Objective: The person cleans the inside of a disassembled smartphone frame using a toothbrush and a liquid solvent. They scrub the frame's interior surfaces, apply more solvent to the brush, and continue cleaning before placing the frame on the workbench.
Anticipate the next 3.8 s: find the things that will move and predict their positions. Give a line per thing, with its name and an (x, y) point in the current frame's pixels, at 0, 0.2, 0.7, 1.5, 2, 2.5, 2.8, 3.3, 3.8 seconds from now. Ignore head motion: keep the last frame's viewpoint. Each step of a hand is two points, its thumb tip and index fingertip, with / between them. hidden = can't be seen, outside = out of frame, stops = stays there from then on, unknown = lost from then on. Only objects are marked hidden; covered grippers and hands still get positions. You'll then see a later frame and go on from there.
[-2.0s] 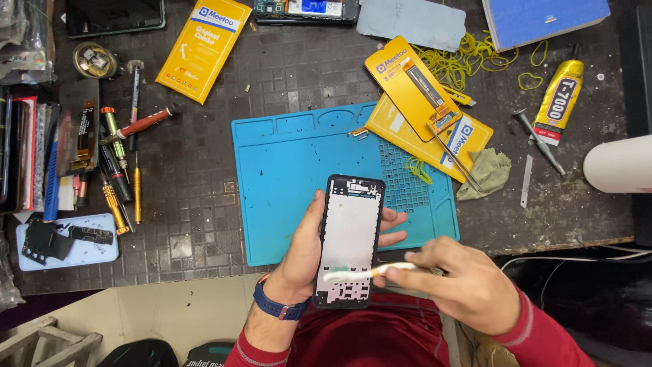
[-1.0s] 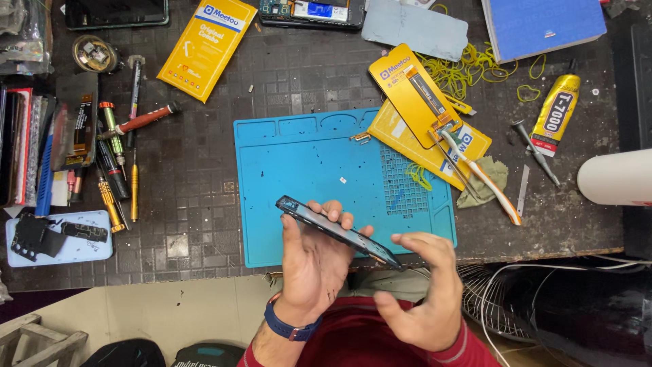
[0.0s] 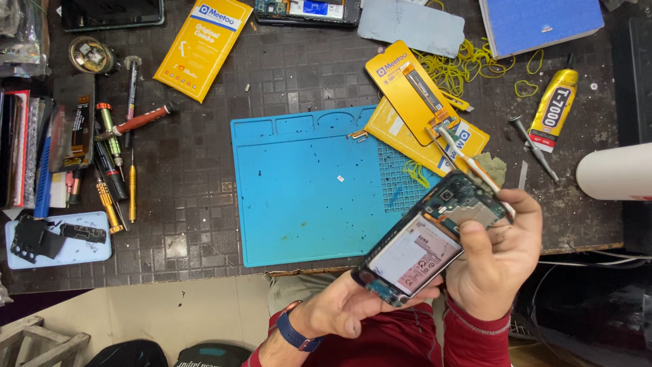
disassembled smartphone frame: (428, 240) (416, 241) (340, 212) (347, 208) (356, 209) (356, 209) (356, 209) (335, 200) (333, 205)
small gold phone component: (357, 135) (357, 135) (357, 135) (352, 134) (397, 159) (303, 108) (311, 83) stops
left hand: (354, 323)/(418, 256) (373, 288)/(408, 267) (339, 227)/(340, 202) (374, 245)/(366, 222) (372, 242)/(386, 231) (368, 242)/(384, 231) (367, 241)/(384, 234) (360, 247)/(335, 208) (358, 256)/(325, 215)
right hand: (469, 222)/(501, 196) (448, 217)/(474, 187) (389, 155)/(388, 137) (361, 143)/(363, 133) (404, 165)/(409, 157) (313, 108)/(317, 100) (324, 103)/(325, 87) (447, 234)/(450, 227) (417, 295)/(419, 292)

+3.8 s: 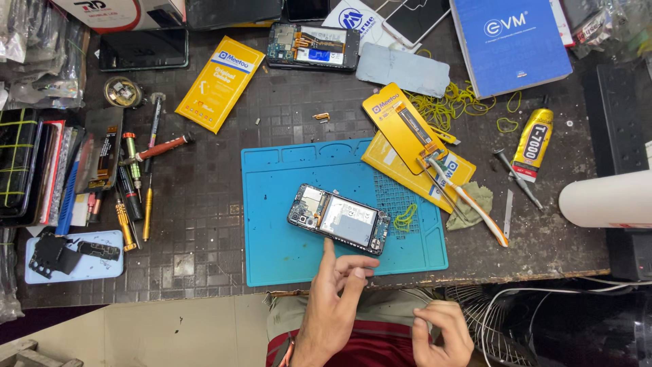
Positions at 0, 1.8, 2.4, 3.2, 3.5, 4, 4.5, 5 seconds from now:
white and orange toothbrush: (469, 200) (469, 200) (462, 187) hidden hidden (491, 197) stops
yellow-backed replacement phone screen: (404, 128) (404, 128) (404, 128) (404, 126) (404, 132) (327, 219) (317, 220) (324, 227)
right hand: (417, 312)/(419, 308) (496, 66)/(505, 64) (457, 186)/(465, 184) (409, 159)/(428, 111) (410, 165)/(434, 124) (339, 262)/(363, 210) (363, 269)/(353, 249) (372, 252)/(367, 229)

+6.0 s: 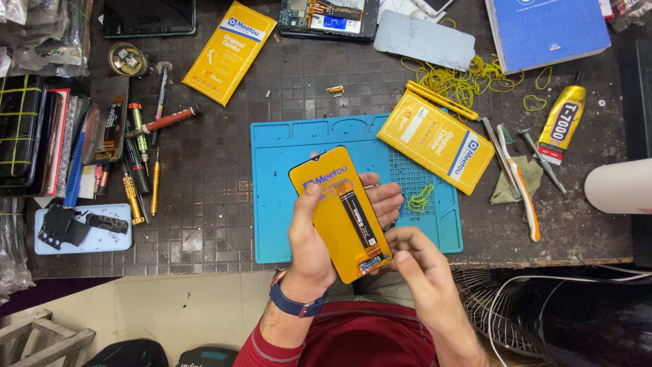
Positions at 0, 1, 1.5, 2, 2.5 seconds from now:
disassembled smartphone frame: (352, 203) (352, 203) (349, 197) (356, 204) (357, 216)
yellow-backed replacement phone screen: (341, 214) (454, 137) stops
left hand: (310, 183)/(373, 178) (287, 203)/(305, 193) (278, 207)/(293, 199) (299, 215)/(296, 196) (345, 218)/(353, 206)
right hand: (398, 253)/(386, 241) (465, 136)/(472, 114) (365, 221)/(380, 164) (364, 235)/(377, 189) (398, 225)/(357, 207)

